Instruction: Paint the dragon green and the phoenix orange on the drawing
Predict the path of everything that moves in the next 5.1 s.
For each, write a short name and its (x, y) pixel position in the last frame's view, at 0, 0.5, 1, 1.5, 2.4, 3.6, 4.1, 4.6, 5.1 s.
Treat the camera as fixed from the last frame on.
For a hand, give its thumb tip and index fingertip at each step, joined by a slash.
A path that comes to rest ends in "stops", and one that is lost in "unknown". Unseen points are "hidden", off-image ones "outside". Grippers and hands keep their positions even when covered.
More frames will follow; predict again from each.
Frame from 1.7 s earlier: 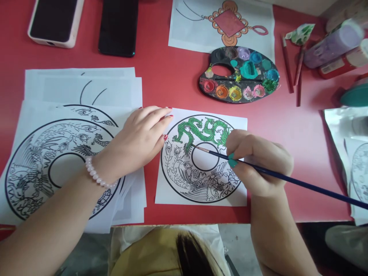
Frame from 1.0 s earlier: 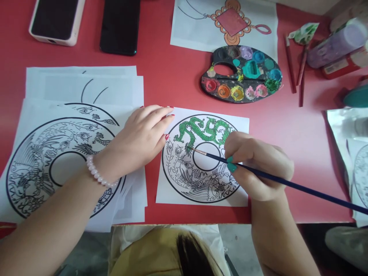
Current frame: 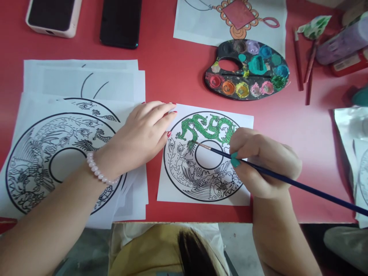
blue paintbrush: (286, 179) (285, 183) (300, 188) (296, 179) (327, 122) (279, 151) (276, 153) (281, 153) (285, 154)
right hand: (233, 162)/(244, 170) (233, 167)/(241, 174) (234, 166)/(242, 172) (243, 163)/(254, 170) (308, 105)/(312, 105) (238, 144)/(251, 146) (235, 145)/(249, 147) (238, 143)/(251, 148) (240, 144)/(254, 148)

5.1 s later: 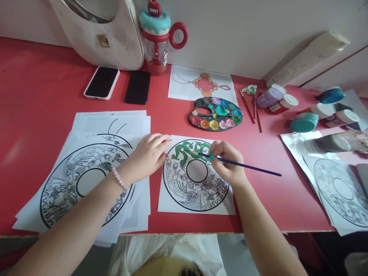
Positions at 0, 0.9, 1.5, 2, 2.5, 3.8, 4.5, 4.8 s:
blue paintbrush: (237, 163) (242, 165) (242, 165) (233, 164) (230, 166) (229, 168) (222, 167) (221, 167)
right hand: (213, 160)/(220, 161) (213, 161)/(221, 162) (213, 161)/(221, 163) (210, 159)/(215, 160) (208, 160)/(213, 160) (206, 161)/(210, 162) (205, 159)/(207, 161) (204, 159)/(207, 162)

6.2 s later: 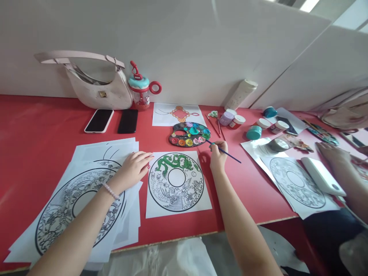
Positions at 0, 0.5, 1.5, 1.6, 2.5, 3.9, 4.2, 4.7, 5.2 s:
blue paintbrush: (222, 150) (220, 148) (221, 147) (222, 147) (232, 149) (213, 155) (208, 155) (219, 149) (221, 149)
drawing sheet with green dragon: (177, 178) (177, 174) (181, 188) (181, 188) (184, 196) (186, 187) (184, 187) (185, 188) (182, 191)
left hand: (149, 165)/(155, 158) (148, 165)/(155, 157) (152, 168)/(163, 162) (150, 167)/(163, 162) (151, 174)/(169, 166) (155, 183)/(164, 169) (147, 176)/(161, 166) (143, 196)/(158, 179) (140, 210)/(156, 189)
right hand: (214, 146)/(215, 145) (213, 142)/(212, 140) (213, 143)/(211, 140) (214, 143)/(213, 140) (222, 146)/(225, 145) (206, 146)/(203, 143) (202, 146)/(198, 145) (212, 140)/(207, 139) (215, 140)/(207, 139)

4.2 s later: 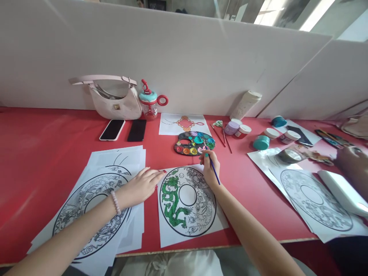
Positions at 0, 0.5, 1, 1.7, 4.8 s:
blue paintbrush: (212, 164) (222, 158) (225, 158) (229, 157) (325, 149)
left hand: (152, 183)/(166, 174) (148, 202)/(162, 186) (144, 216)/(160, 196) (153, 216)/(154, 193) (152, 222)/(156, 202)
right hand: (205, 155)/(202, 154) (215, 149)/(211, 149) (218, 149)/(211, 148) (218, 150)/(217, 148) (326, 123)/(320, 148)

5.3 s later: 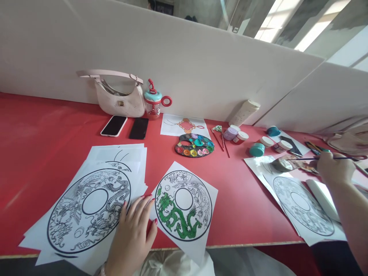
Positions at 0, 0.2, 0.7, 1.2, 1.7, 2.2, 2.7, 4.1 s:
blue paintbrush: (322, 159) (318, 160) (307, 162) (235, 159) (208, 157) (205, 154) (202, 150) (204, 142)
left hand: (150, 219)/(155, 201) (150, 220)/(155, 201) (150, 219)/(155, 202) (151, 220)/(155, 201) (152, 220)/(155, 201) (153, 225)/(154, 199) (156, 222)/(156, 197) (165, 210)/(166, 190)

